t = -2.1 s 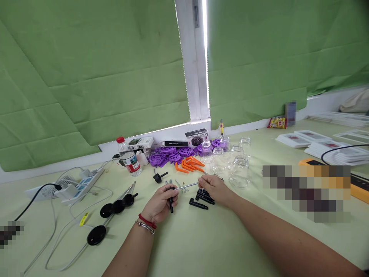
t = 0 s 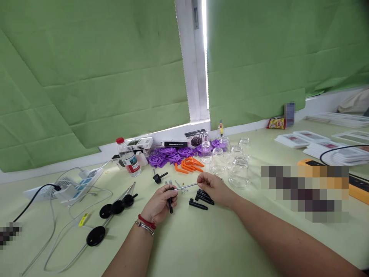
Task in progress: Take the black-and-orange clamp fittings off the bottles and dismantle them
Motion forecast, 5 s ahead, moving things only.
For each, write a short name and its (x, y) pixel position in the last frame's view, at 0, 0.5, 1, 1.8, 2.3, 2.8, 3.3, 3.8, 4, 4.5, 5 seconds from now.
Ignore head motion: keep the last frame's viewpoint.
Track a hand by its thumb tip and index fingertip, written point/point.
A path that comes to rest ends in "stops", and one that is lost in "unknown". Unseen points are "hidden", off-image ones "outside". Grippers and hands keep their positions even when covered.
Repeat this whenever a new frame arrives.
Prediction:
black knob fitting with metal rod: (170, 198) (170, 198) (170, 198) (170, 198) (170, 198) (170, 198) (170, 198) (170, 198) (170, 198) (163, 187) (135, 179)
left hand: (179, 191)/(176, 190) (179, 191)/(176, 190) (179, 191)/(177, 190) (179, 191)/(176, 191) (179, 191)/(176, 190) (179, 192)/(176, 190) (179, 191)/(176, 190) (179, 192)/(177, 191) (180, 192)/(177, 191) (174, 188)/(169, 182) (142, 175)/(136, 180)

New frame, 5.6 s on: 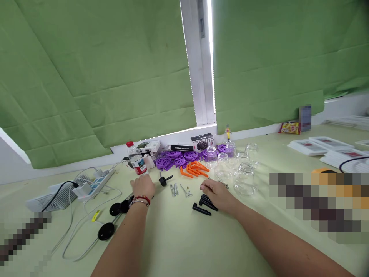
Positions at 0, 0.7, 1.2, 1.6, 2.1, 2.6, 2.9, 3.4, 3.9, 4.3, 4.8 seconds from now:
black knob fitting with metal rod: (163, 181) (157, 177) (171, 186) (178, 196) (162, 192) (162, 192) (163, 192) (172, 197) stops
left hand: (154, 184)/(151, 180) (162, 180)/(160, 172) (174, 191)/(173, 179) (178, 187)/(183, 187) (169, 182)/(171, 186) (170, 184)/(172, 192) (172, 185)/(173, 193) (182, 191)/(180, 199) stops
right hand: (202, 186)/(206, 193) (202, 190)/(202, 193) (197, 201)/(197, 200) (195, 204)/(195, 206) (202, 190)/(196, 191) (189, 186)/(189, 189) (191, 183)/(189, 186) (203, 189)/(203, 187) (202, 191)/(202, 189) (202, 191)/(202, 191) (202, 192)/(202, 193)

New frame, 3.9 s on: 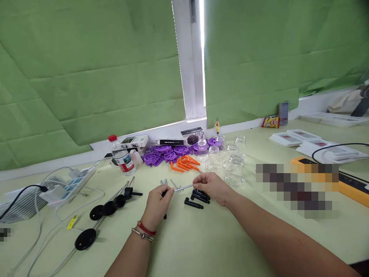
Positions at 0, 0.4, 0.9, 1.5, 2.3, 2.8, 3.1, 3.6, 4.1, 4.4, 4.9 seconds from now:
right hand: (194, 186)/(194, 184) (194, 186)/(193, 186) (194, 187)/(194, 188) (193, 186)/(194, 189) (192, 184)/(198, 191) (192, 182)/(198, 191) (192, 181)/(197, 191) (192, 181)/(198, 192) (192, 180)/(197, 193) (192, 180)/(197, 193) (192, 179)/(198, 187)

